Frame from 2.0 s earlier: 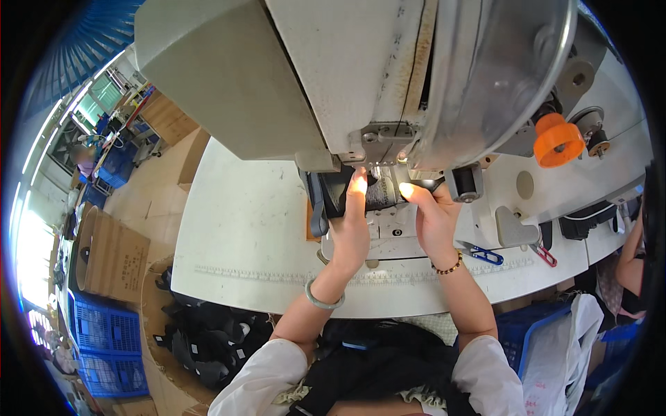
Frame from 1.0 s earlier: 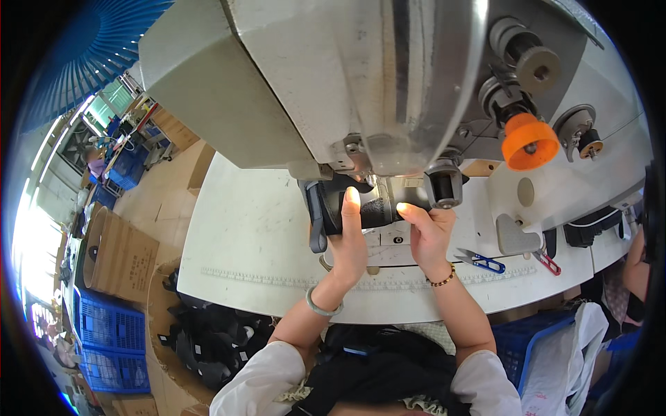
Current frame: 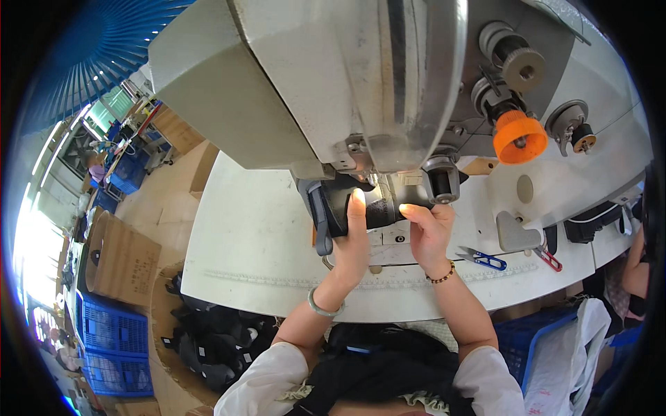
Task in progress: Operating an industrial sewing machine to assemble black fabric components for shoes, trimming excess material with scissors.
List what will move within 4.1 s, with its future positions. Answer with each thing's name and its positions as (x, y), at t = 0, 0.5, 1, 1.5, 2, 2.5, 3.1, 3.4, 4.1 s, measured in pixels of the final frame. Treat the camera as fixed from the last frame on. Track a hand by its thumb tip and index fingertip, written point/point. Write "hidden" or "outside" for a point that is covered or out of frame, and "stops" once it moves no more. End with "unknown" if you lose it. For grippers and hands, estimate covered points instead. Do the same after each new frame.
left hand: (356, 193)/(362, 194) (354, 196)/(362, 196) (355, 193)/(361, 195) (353, 194)/(361, 188) (354, 193)/(359, 184) (353, 189)/(360, 178) (358, 198)/(358, 179) (359, 188)/(363, 180) (352, 188)/(358, 183)
right hand: (408, 209)/(407, 216) (407, 208)/(404, 212) (405, 211)/(407, 217) (403, 212)/(406, 220) (403, 210)/(404, 217) (411, 198)/(411, 220) (411, 199)/(418, 220) (413, 194)/(421, 219) (409, 194)/(414, 225)

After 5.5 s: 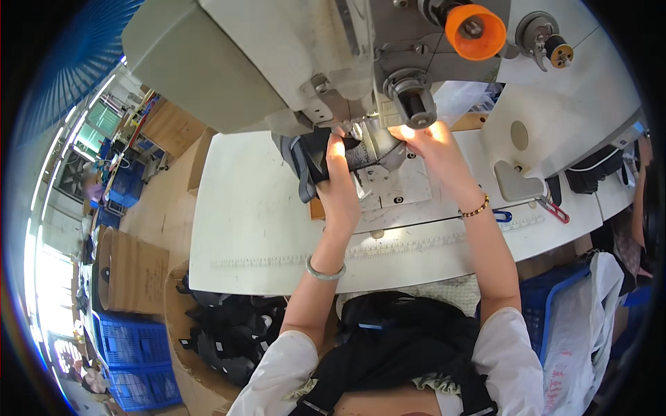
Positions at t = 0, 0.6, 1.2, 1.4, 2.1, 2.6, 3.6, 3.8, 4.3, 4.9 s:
black leather boot upper: (312, 158) (295, 157) (266, 171) (272, 172) stops
blue thread snips: (497, 216) (497, 216) (497, 216) (494, 215) (481, 212) (396, 206) (385, 164) (388, 162) (410, 169) (380, 198)
curved metal hook cover: (392, 154) (392, 154) (386, 142) (390, 140) (423, 150) stops
left hand: (338, 148)/(344, 142) (321, 139)/(338, 132) (333, 144)/(325, 137) (332, 149)/(323, 142) (337, 155)/(335, 145) (344, 159)/(334, 146) (339, 158)/(334, 149) (338, 158)/(335, 151) (345, 159)/(338, 151) (342, 155)/(342, 145)
right hand: (397, 129)/(421, 157) (385, 116)/(378, 125) (395, 165)/(382, 121) (392, 164)/(383, 115) (489, 224)/(487, 210) (397, 196)/(399, 200) (386, 166)/(386, 136) (387, 166)/(390, 147) (400, 157)/(405, 138) (385, 185)/(376, 197)

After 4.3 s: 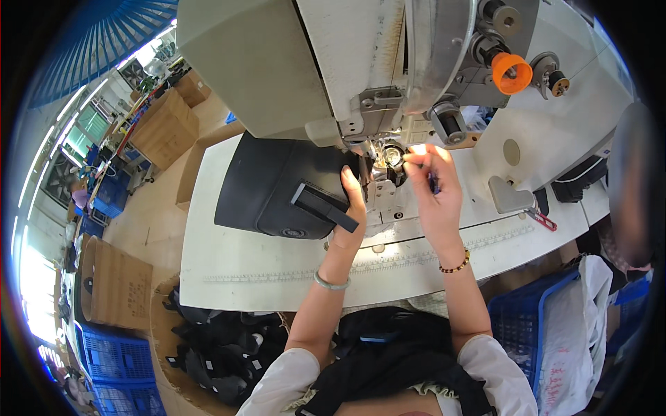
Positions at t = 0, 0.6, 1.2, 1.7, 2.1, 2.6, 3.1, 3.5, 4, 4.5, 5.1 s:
blue thread snips: (432, 181) (406, 207) (410, 195) (406, 204) (405, 206) (413, 188) (413, 161) (418, 172) (410, 177) (425, 177) (437, 188)
left hand: (352, 175)/(345, 167) (352, 170)/(350, 161) (352, 173)/(352, 162) (355, 172)/(352, 158) (354, 172)/(356, 162) (351, 175)/(341, 161) (352, 172)/(346, 164) (350, 176)/(346, 167) (356, 172)/(348, 166) (363, 171)/(362, 165) (364, 178)/(369, 174)
right hand: (409, 173)/(414, 155) (397, 199)/(386, 210) (396, 190)/(385, 198) (390, 187)/(383, 204) (391, 188)/(383, 207) (395, 187)/(391, 186) (396, 165)/(409, 155) (398, 167)/(407, 167) (404, 179)/(403, 159) (406, 165)/(408, 162) (416, 166)/(421, 184)

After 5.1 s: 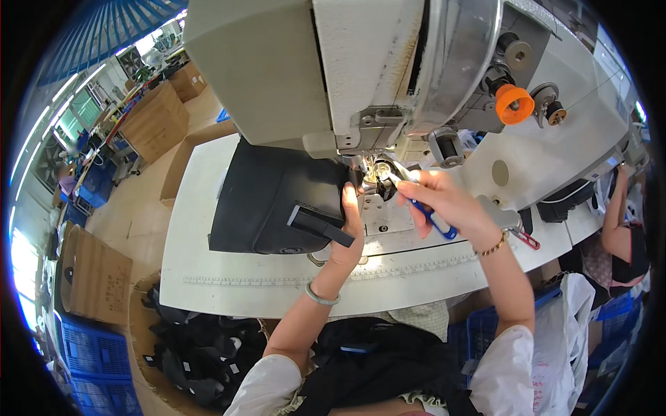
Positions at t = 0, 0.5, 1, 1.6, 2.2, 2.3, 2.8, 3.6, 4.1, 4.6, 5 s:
blue thread snips: (425, 207) (417, 196) (411, 184) (396, 188) (405, 182) (405, 180) (406, 170) (420, 231) (412, 279) (421, 282) (420, 280)
metal bobbin case: (383, 172) (383, 172) hidden hidden hidden hidden (381, 173) (391, 233) (387, 252) (403, 258) (404, 255)
left hand: (351, 190)/(356, 186) (350, 211)/(346, 196) (352, 253)/(350, 245) (351, 258)/(351, 260) (351, 258)/(353, 259) (350, 258)/(352, 259) (351, 259)/(352, 259) (364, 260)/(370, 247) (382, 261)/(385, 246) (394, 265)/(397, 246) (397, 265)/(401, 248)
right hand: (405, 183)/(408, 200) (400, 183)/(415, 193) (403, 189)/(409, 182) (397, 187)/(394, 179) (401, 178)/(410, 172) (398, 185)/(403, 175) (398, 181)/(392, 173) (401, 234)/(401, 230) (403, 271)/(395, 249) (410, 282)/(406, 259) (405, 281)/(405, 255)

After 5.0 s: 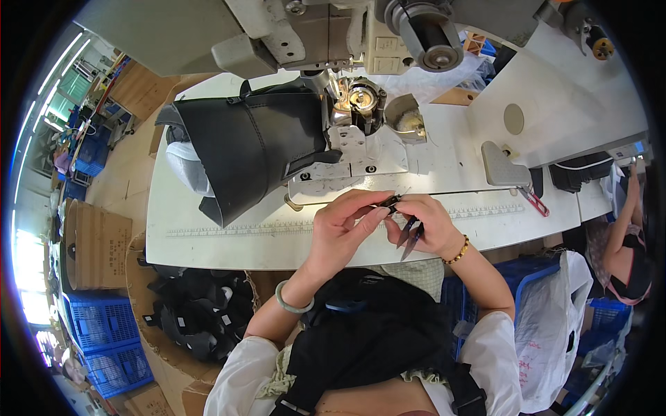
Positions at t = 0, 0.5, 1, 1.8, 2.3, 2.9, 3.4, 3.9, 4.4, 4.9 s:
blue thread snips: (411, 235) (414, 231) (427, 216) (420, 220) (414, 235) (434, 224) (423, 199) (425, 205) (420, 200) (414, 223)
metal bobbin case: (390, 204) (392, 211) (406, 203) (402, 202) (396, 210) (395, 208) (391, 208) (392, 208) (391, 207) (387, 199)
left hand: (381, 216)/(388, 196) (382, 208)/(394, 196) (388, 204)/(392, 195) (386, 202)/(384, 193) (382, 205)/(380, 199) stops
right hand: (394, 233)/(393, 204) (400, 227)/(393, 205) (399, 217)/(405, 196) (392, 219)/(404, 197) (394, 227)/(397, 211) (404, 217)/(410, 198) (405, 197)/(402, 198) (413, 200)/(406, 200) (411, 188)/(403, 193) (393, 215)/(401, 194)

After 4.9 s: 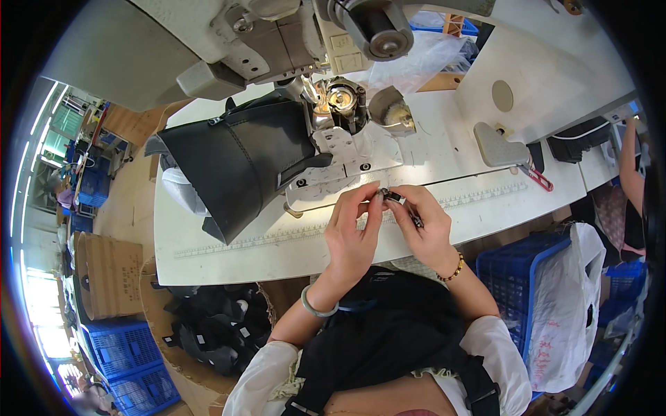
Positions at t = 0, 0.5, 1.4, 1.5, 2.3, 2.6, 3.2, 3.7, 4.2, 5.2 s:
blue thread snips: (414, 215) (428, 199) (427, 216) (427, 217) (434, 218) (422, 296) (446, 207) (436, 207) (433, 202) (421, 190)
metal bobbin case: (384, 194) (386, 202) (385, 202) (387, 203) (392, 206) (370, 190) (359, 205) (393, 199) (377, 187) (378, 201)
bobbin with black thread: (394, 197) (402, 190) (402, 206) (402, 207) (411, 209) (400, 269) (421, 186) (396, 202) (378, 187) (379, 201)
left hand: (377, 199)/(373, 187) (382, 201)/(381, 195) (379, 204)/(378, 195) (380, 204)/(379, 196) (387, 211)/(386, 198) (368, 197)/(369, 188) (355, 204)/(355, 200) (381, 196)/(383, 178) (372, 192)/(378, 172) (371, 202)/(380, 190)
right hand: (393, 210)/(397, 187) (404, 198)/(401, 192) (402, 213)/(406, 209) (402, 214)/(407, 210) (412, 213)/(412, 210) (401, 268)/(397, 261) (431, 190)/(416, 183) (398, 212)/(406, 208) (411, 191)/(405, 199) (401, 187)/(398, 177)

